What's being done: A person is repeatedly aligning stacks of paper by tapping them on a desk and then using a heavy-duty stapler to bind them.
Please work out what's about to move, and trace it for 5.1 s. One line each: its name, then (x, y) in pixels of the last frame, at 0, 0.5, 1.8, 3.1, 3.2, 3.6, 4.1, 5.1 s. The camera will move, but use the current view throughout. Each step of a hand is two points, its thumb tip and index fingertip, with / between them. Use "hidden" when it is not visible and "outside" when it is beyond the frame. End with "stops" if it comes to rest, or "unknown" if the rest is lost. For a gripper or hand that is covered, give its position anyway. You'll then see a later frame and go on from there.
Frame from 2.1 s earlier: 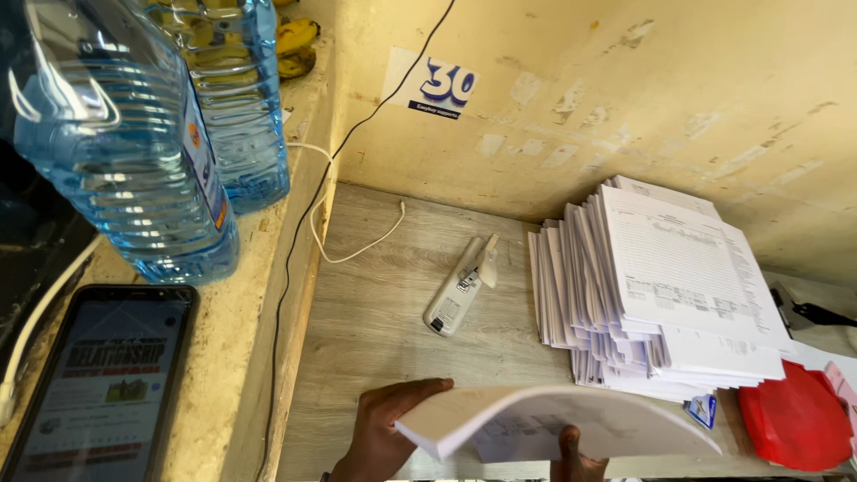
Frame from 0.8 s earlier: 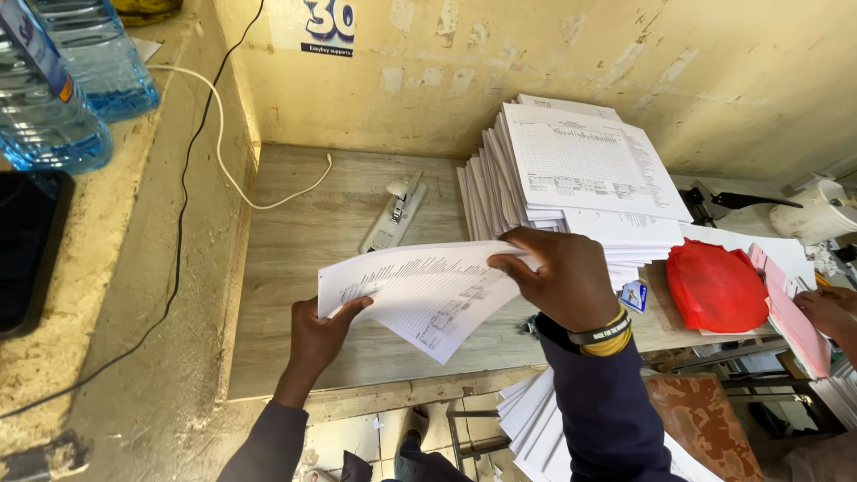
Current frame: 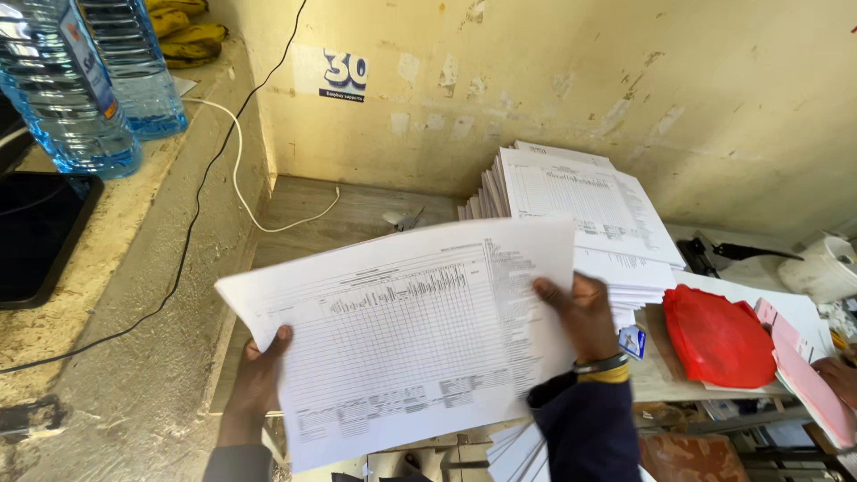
sheaf of printed forms: (408, 341) (388, 312) (398, 331) (409, 292) (413, 293) (404, 297) (404, 303) (410, 311)
left hand: (289, 335)/(291, 331) (296, 328)/(240, 341) (322, 326)/(327, 320) (357, 316)/(349, 315) (357, 322)/(348, 322) (355, 316)/(346, 312) (352, 334)/(342, 332) (438, 285)/(443, 265)
right hand: (536, 291)/(533, 277) (503, 327)/(517, 343) (480, 338)/(478, 329) (458, 325)/(457, 329) (455, 334)/(453, 331) (456, 324)/(455, 324) (447, 341)/(463, 361) (446, 340)/(442, 335)

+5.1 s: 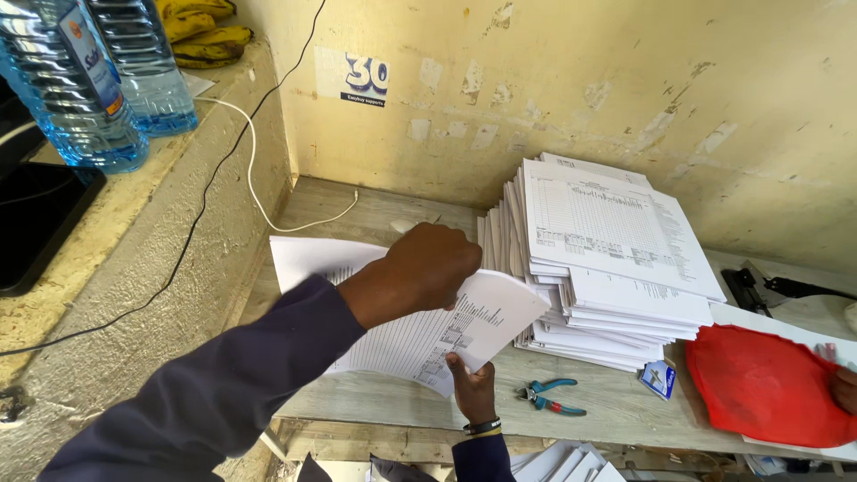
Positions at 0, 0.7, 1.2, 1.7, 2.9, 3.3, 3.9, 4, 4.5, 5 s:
sheaf of printed forms: (412, 328) (384, 306) (386, 332) (387, 327) (391, 329) (391, 338) (355, 328) (351, 331) (405, 295) (440, 311)
left hand: (440, 306)/(447, 285) (321, 277)/(275, 291) (308, 330)/(300, 329) (308, 324)/(291, 315) (309, 324)/(289, 325) (308, 335)/(286, 345) (311, 331)/(296, 329) (299, 323)/(267, 311) (337, 283)/(342, 299) (373, 315)/(368, 305)
right hand: (450, 361)/(448, 354) (496, 345)/(497, 335) (491, 370)/(494, 356) (495, 357)/(506, 343) (494, 356)/(501, 340) (513, 353)/(533, 378) (372, 315)/(383, 312) (374, 314)/(383, 310) (489, 295)/(491, 319) (498, 340)/(495, 357)

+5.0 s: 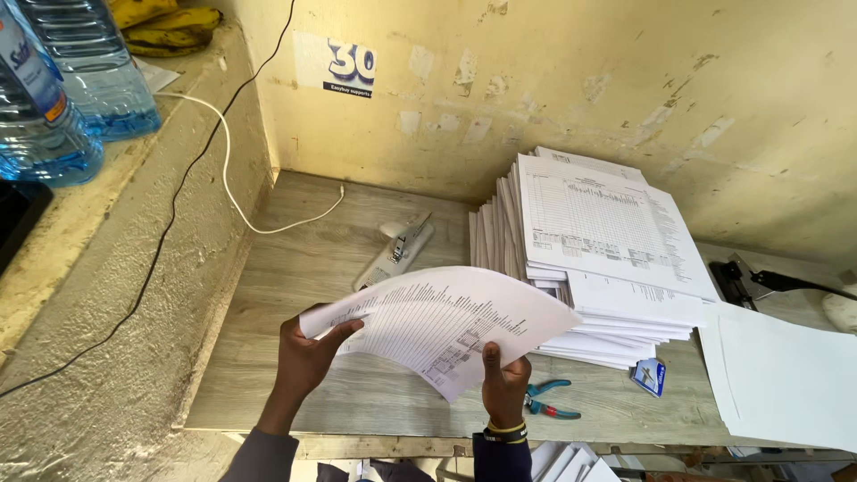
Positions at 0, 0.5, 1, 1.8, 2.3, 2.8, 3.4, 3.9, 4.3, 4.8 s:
sheaf of printed forms: (431, 321) (421, 297) (410, 322) (409, 315) (408, 320) (402, 324) (401, 339) (395, 313) (389, 336) (390, 323)
left hand: (360, 329)/(354, 318) (363, 308)/(353, 303) (347, 316)/(335, 326) (353, 314)/(345, 318) (345, 338)/(336, 332) (356, 272)/(364, 270) (427, 288)/(432, 286) (321, 299)/(274, 321) (303, 344)/(266, 345) (299, 331)/(288, 327)
right hand: (493, 351)/(489, 367) (499, 335)/(492, 349) (472, 361)/(476, 381) (475, 358)/(467, 365) (462, 362)/(454, 366) (460, 361)/(458, 376) (456, 369)/(464, 383) (514, 350)/(515, 330) (491, 357)/(495, 340) (493, 353)/(501, 334)

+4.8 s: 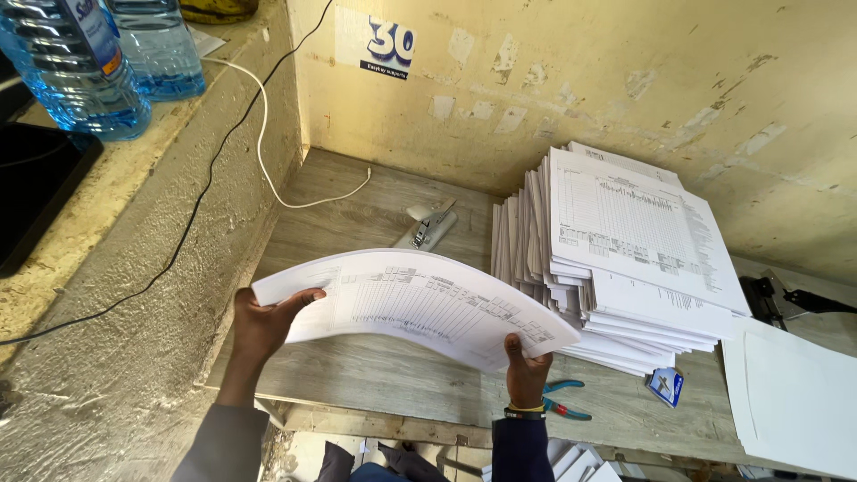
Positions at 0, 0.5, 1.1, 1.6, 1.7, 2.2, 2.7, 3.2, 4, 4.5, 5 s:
sheaf of printed forms: (412, 301) (407, 324) (405, 316) (394, 314) (386, 317) (388, 263) (446, 286) (453, 279) (435, 303) (438, 309) (385, 342)
left hand: (326, 298)/(315, 294) (323, 322)/(312, 317) (323, 331)/(313, 323) (332, 332)/(313, 324) (330, 332)/(310, 324) (340, 295)/(305, 277) (388, 295)/(376, 294) (387, 290)/(378, 282) (379, 265)/(389, 234) (440, 289)/(450, 272) (331, 349)/(308, 340)
right hand: (512, 342)/(521, 325) (494, 353)/(496, 340) (484, 350)/(485, 345) (482, 308)/(490, 302) (426, 305)/(438, 299) (485, 274)/(486, 288) (512, 323)/(507, 328) (511, 327)/(505, 337) (482, 348)/(479, 342) (480, 345)/(474, 342) (434, 289)/(432, 280)

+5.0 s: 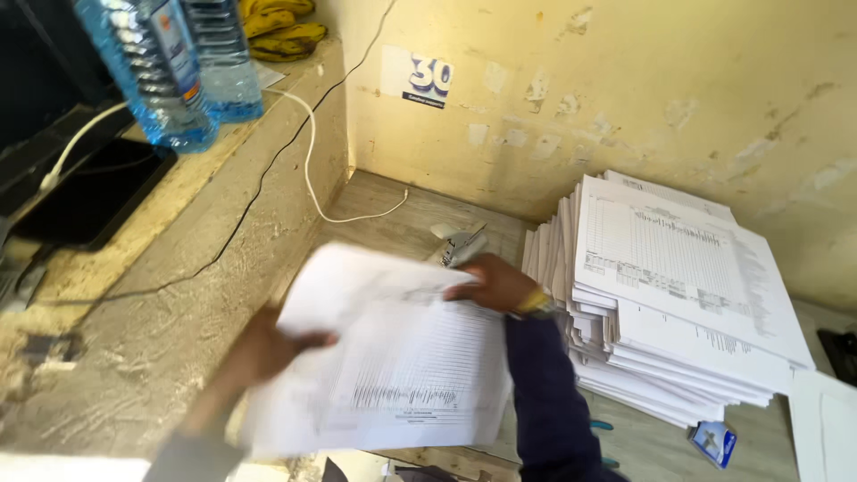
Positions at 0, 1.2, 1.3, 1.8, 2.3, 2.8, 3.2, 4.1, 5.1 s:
sheaf of printed forms: (388, 351) (365, 354) (361, 354) (341, 366) (346, 373) (352, 368) (347, 366) (343, 366) (345, 393)
grey heavy-duty stapler: (459, 245) (450, 250) (450, 252) (457, 290) (461, 299) (462, 293) (464, 280) (460, 307) (444, 319)
left hand: (336, 350)/(319, 341) (331, 396)/(326, 414) (325, 398)/(314, 422) (305, 407)/(292, 436) (308, 408)/(288, 440) (312, 413)/(289, 427) (313, 410)/(290, 425) (312, 410)/(293, 410) (299, 424)/(289, 425)
right hand: (438, 304)/(441, 296) (436, 258)/(427, 242) (447, 260)/(432, 248) (461, 308)/(451, 304) (466, 317)/(451, 309) (449, 320)/(440, 308) (437, 301)/(426, 313) (415, 355)/(416, 357) (432, 303)/(427, 312)

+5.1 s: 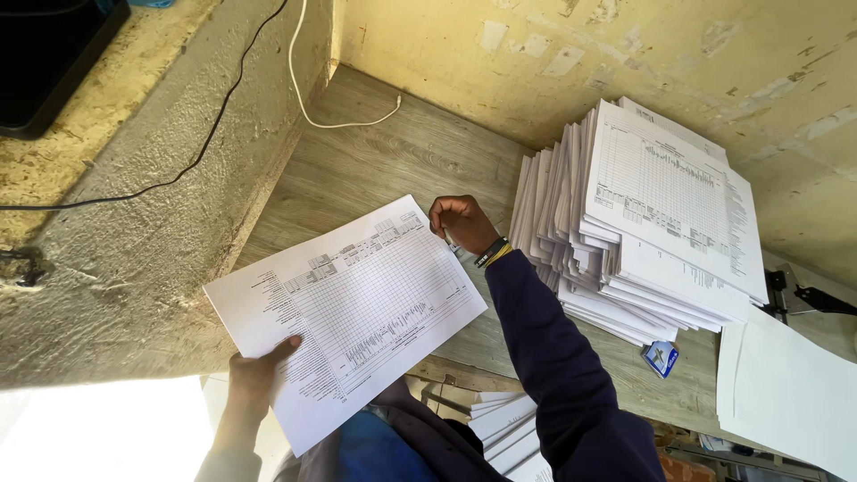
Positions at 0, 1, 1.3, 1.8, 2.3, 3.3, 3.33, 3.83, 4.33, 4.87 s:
sheaf of printed forms: (345, 315) (343, 315) (352, 312) (352, 335) (357, 347) (356, 348) (355, 348) (347, 340) (341, 350) (335, 348)
grey heavy-duty stapler: (457, 245) (471, 234) (456, 237) (455, 249) (448, 249) (434, 247) (431, 247) (452, 239) (446, 247) (462, 240)
left hand: (300, 345)/(287, 344) (310, 346)/(296, 343) (313, 344)/(298, 344) (307, 365)/(298, 367) (309, 377)/(300, 365) (305, 369)/(298, 359) (305, 369)/(299, 359) (303, 365)/(275, 348) (291, 381)/(277, 365) (279, 384)/(263, 388)
right hand: (441, 226)/(437, 236) (412, 245)/(413, 260) (397, 261)/(396, 271) (442, 218)/(436, 233) (433, 216)/(428, 231) (414, 232)/(413, 245) (410, 235)/(410, 248) (390, 247)/(394, 251) (438, 222)/(442, 203) (443, 268)/(437, 272)

